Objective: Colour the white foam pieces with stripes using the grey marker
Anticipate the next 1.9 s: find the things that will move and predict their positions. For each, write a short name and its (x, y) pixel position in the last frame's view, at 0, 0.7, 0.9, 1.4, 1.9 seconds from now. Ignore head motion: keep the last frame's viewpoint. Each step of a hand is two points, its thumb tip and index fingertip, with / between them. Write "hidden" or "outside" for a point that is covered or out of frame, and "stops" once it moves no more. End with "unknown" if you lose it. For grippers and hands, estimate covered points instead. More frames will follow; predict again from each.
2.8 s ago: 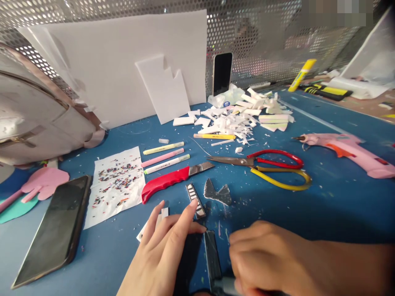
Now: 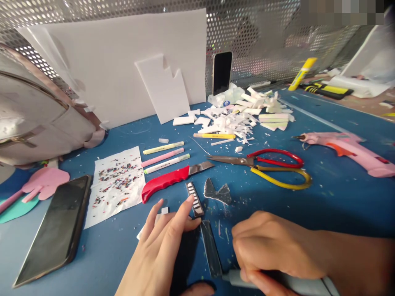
left hand: (213, 277)/(190, 202) (213, 273)/(190, 201) (208, 271)/(190, 201) (211, 270)/(190, 201) (199, 271)/(190, 201)
right hand: (252, 272)/(275, 288) (254, 274)/(278, 287) (249, 273)/(275, 281) (250, 275)/(272, 284) (246, 266)/(268, 282)

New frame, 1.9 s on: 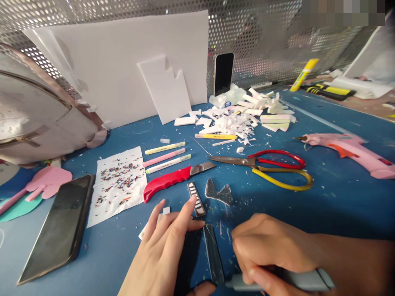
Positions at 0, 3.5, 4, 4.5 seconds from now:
grey marker: (280, 280) (280, 237) (283, 230) (292, 218)
dark grey coloured foam strip: (214, 254) hidden (208, 251) (182, 223)
right hand: (248, 266)/(270, 283) (248, 225)/(263, 242) (255, 214)/(267, 237) (268, 197)/(270, 222)

